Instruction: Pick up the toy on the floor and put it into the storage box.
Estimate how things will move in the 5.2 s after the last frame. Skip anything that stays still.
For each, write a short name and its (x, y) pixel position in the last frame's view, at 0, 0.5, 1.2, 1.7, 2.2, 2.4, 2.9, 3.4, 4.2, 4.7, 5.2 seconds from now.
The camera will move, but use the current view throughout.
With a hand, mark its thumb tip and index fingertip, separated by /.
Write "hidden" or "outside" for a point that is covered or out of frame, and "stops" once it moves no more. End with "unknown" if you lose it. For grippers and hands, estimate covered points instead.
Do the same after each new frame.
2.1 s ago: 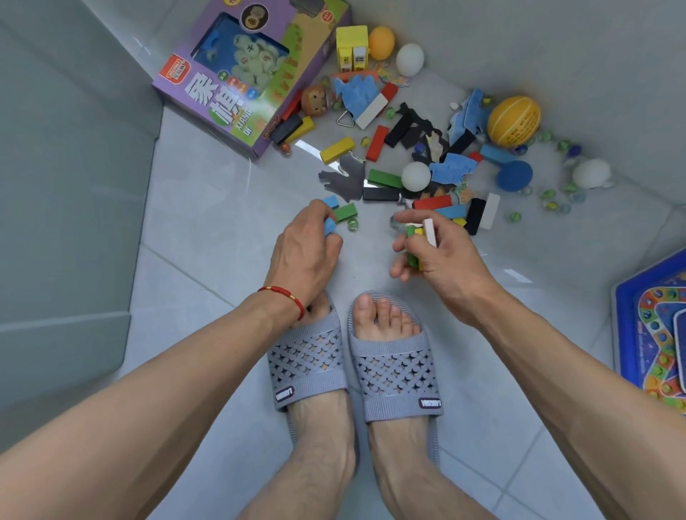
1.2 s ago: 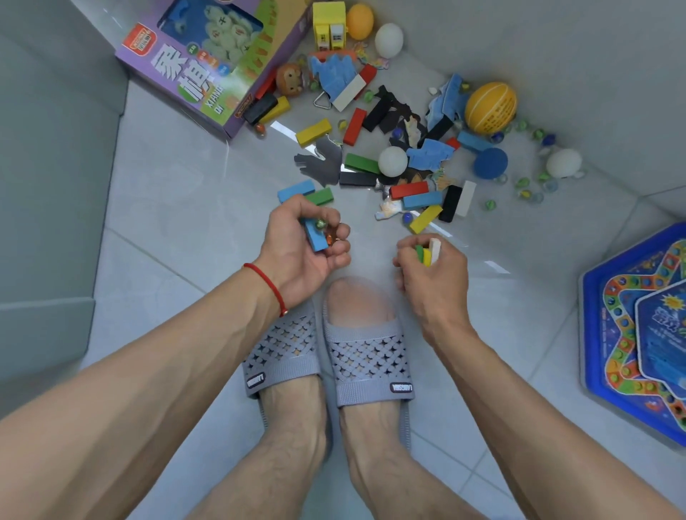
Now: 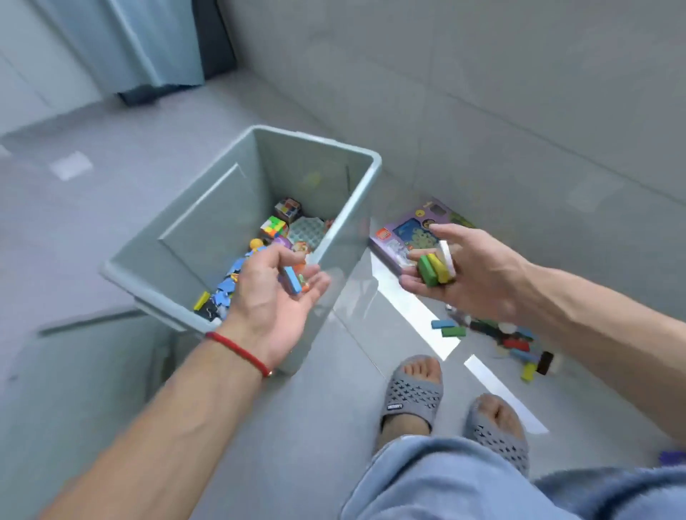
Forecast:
yellow toy basketball: (572, 311) (572, 311) (572, 311) (563, 310) (590, 332) (522, 290) (271, 240) stops
white ping-pong ball: (507, 327) (507, 327) (507, 327) (511, 319) (515, 309) (443, 277) hidden hidden hidden hidden hidden
blue ball: (572, 342) (572, 342) (572, 342) (572, 342) (572, 342) (572, 342) (572, 342) (572, 342) (543, 342) (503, 349) (455, 326)
white ping-pong ball: (628, 359) (628, 359) (628, 359) (628, 359) (628, 359) (628, 359) (628, 359) (628, 359) (628, 359) (627, 352) (552, 338)
left hand: (304, 262)/(309, 255) (291, 243)/(290, 210) (502, 332)/(517, 321) (505, 320)/(516, 311) (522, 300)/(517, 301) (450, 263)/(449, 267) (259, 193)/(259, 197) (521, 280)/(514, 273) (543, 327)/(550, 334) (518, 335)/(525, 345) (471, 311)/(476, 312)
right hand: (425, 229)/(407, 256) (401, 183)/(386, 235) (587, 337)/(596, 337) (572, 319)/(571, 302) (589, 309)/(579, 320) (516, 265)/(508, 273) (300, 194)/(304, 204) (679, 337)/(681, 344) (550, 338)/(555, 327) (627, 359)/(637, 352) (537, 321)/(529, 322)

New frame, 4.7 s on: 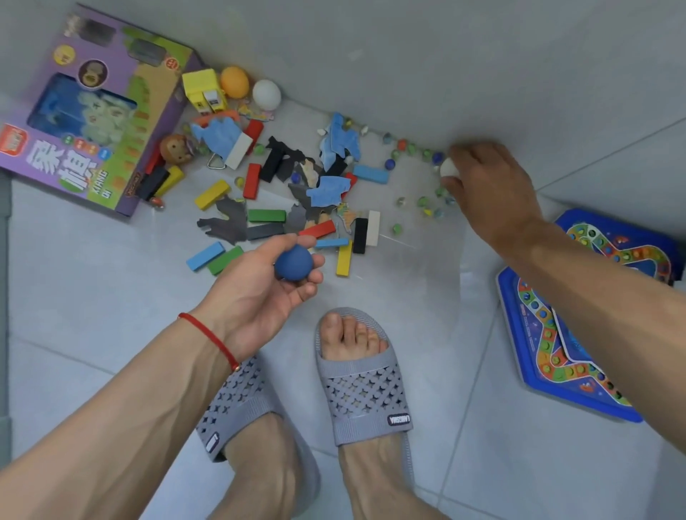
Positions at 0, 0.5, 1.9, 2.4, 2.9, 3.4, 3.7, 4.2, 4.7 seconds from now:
blue ball: (294, 263) (81, 364) hidden hidden hidden hidden hidden hidden hidden
white ping-pong ball: (450, 168) (295, 272) hidden hidden hidden hidden hidden hidden hidden
handful of glass marbles: (428, 204) (428, 204) (428, 204) (342, 265) (338, 274) (336, 276) (348, 279) (345, 280) (319, 302)
left hand: (296, 237)/(315, 244) (58, 339)/(94, 320) (344, 244)/(356, 239) (345, 241)/(371, 252) (348, 248)/(370, 254) (346, 252)/(370, 262) (353, 253)/(378, 259) (352, 256)/(376, 265) (314, 278)/(340, 271)
right hand: (452, 180)/(461, 162) (255, 249)/(246, 253) (398, 241)/(402, 228) (398, 198)/(402, 183) (381, 228)/(385, 218) (411, 225)/(411, 216) (392, 212)/(390, 201) (478, 188)/(473, 183) (312, 277)/(307, 284)

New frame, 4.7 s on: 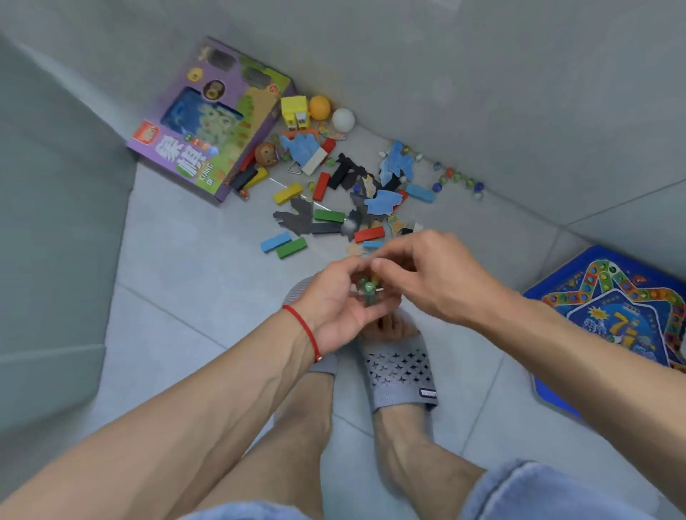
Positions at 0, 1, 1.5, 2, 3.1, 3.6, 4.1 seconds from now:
pair of light blue and green blocks: (283, 244) (283, 244) (288, 244) (293, 244) (304, 255) (299, 260) outside
bunch of red and blue blocks with a puzzle piece: (370, 238) (370, 238) (370, 238) (362, 243) (359, 247) (378, 206) (93, 238)
left hand: (371, 265)/(391, 264) outside (265, 267)/(276, 250) (294, 256)/(284, 231) (309, 255)/(324, 241) (306, 248)/(316, 234) outside
right hand: (375, 260)/(367, 266) outside (394, 218)/(388, 218) (371, 247)/(364, 233) (364, 248)/(362, 228) (373, 195)/(378, 208) (6, 228)/(26, 235)

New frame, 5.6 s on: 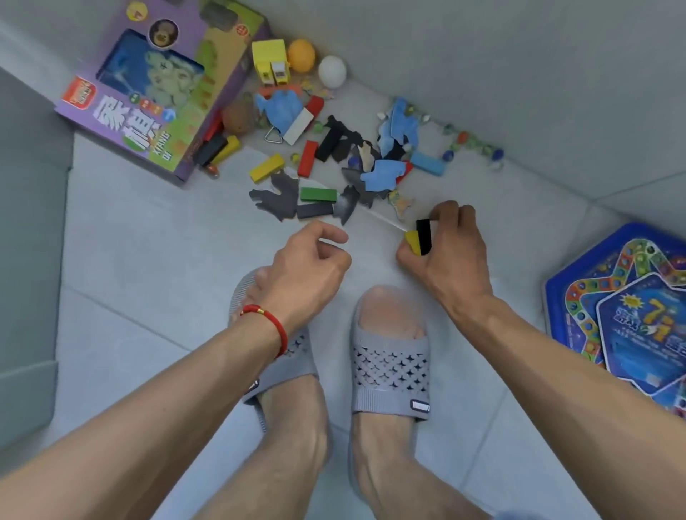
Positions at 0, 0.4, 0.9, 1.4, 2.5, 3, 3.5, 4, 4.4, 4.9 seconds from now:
bunch of yellow, black and white blocks: (423, 237) (414, 234) (308, 250) (261, 272) hidden hidden hidden hidden hidden hidden
light blue puzzle piece: (383, 175) (383, 175) (373, 182) (397, 140) hidden hidden hidden hidden hidden hidden
dark gray puzzle piece: (277, 197) (277, 197) (277, 197) (277, 197) (277, 197) (277, 197) (282, 216) (283, 216) (281, 218) (284, 223)
blue puzzle piece with gray back: (347, 204) (347, 204) (347, 204) (347, 204) (347, 204) (347, 204) (347, 204) (351, 217) (317, 211) (305, 249)
left hand: (349, 253)/(355, 233) (356, 242)/(363, 240) (313, 215)/(333, 225) (256, 234)/(281, 239) outside (283, 244)/(289, 214) (284, 234)/(274, 218) (288, 235)/(275, 188) (289, 237)/(270, 205) (288, 237)/(277, 227)
right hand: (409, 243)/(436, 224) (398, 236)/(421, 231) (390, 197)/(377, 166) (417, 162)/(411, 153) (327, 142)/(340, 166) (415, 225)/(440, 219) (390, 223)/(372, 207) (363, 217)/(361, 212) (319, 221)/(322, 193) (317, 252)/(319, 236)

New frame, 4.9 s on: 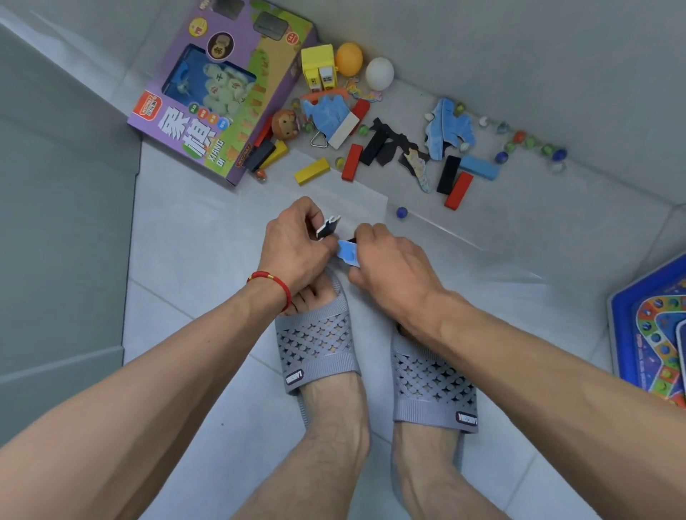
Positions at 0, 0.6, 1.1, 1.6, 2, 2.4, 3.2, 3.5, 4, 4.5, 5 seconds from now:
dark gray puzzle piece: (327, 226) (346, 232) (356, 270) outside hidden hidden hidden hidden hidden hidden hidden
blue puzzle piece with gray back: (347, 253) (432, 224) (376, 208) hidden hidden hidden hidden hidden hidden hidden hidden
yellow toy house: (318, 66) (318, 66) (318, 66) (318, 66) (318, 66) (318, 66) (323, 78) (310, 74) (272, 209) (298, 211) outside
blue puzzle piece with orange toy: (327, 111) (327, 111) (327, 111) (327, 111) (327, 111) (327, 111) (327, 111) (327, 111) (321, 118) (362, 54) outside
left hand: (331, 241)/(320, 231) (366, 235)/(369, 224) (366, 219)/(395, 223) unknown
right hand: (359, 257)/(361, 241) (423, 225)/(442, 213) (338, 235)/(361, 253) unknown

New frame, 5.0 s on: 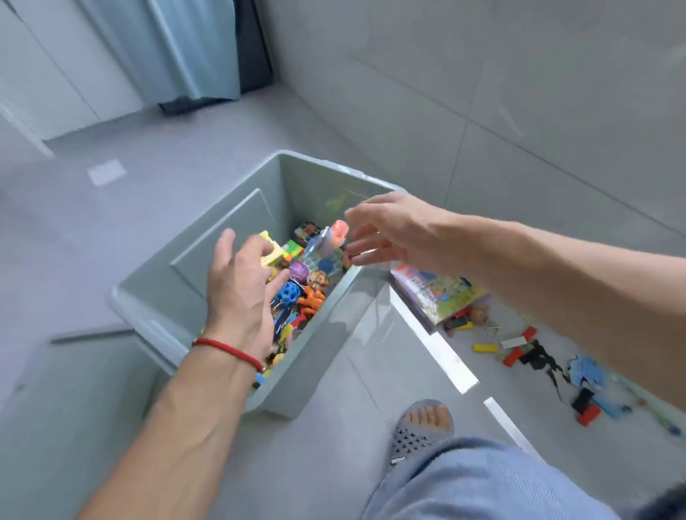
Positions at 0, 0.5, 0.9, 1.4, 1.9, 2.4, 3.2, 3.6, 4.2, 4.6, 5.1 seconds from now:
yellow toy house: (270, 250) (221, 322) (221, 322) (221, 322) (221, 322) (221, 322) (221, 322) (221, 322) (221, 322) (221, 322) hidden
blue puzzle piece with orange toy: (333, 237) (257, 300) stops
brown toy monkey head: (479, 315) (479, 315) (479, 315) (496, 318) (542, 343) hidden hidden (510, 327) (533, 350) (501, 339) hidden
yellow block: (485, 347) (485, 347) (485, 347) (485, 347) (485, 347) (485, 347) (459, 353) (449, 354) (442, 361) (363, 331) hidden
triangular metal ring: (493, 330) (493, 330) (493, 330) (493, 330) (493, 330) (493, 330) (493, 330) (493, 330) (512, 329) (458, 326) hidden
left hand: (272, 248)/(245, 231) (427, 338)/(431, 317) (447, 343)/(448, 330) (453, 343)/(453, 331) (450, 345)/(449, 337) (452, 340)/(451, 330) (459, 345)/(473, 345) (453, 337)/(470, 345) (448, 338)/(459, 343) (365, 311)/(378, 310) (175, 280)/(174, 273)
right hand: (349, 222)/(346, 233) (546, 337)/(549, 340) (496, 334)/(491, 317) (498, 322)/(493, 315) (522, 334)/(527, 345) (505, 347)/(509, 349) (467, 346)/(462, 344) (501, 321)/(500, 317) (510, 321)/(514, 334) (456, 320)/(470, 329) (287, 268)/(302, 280)

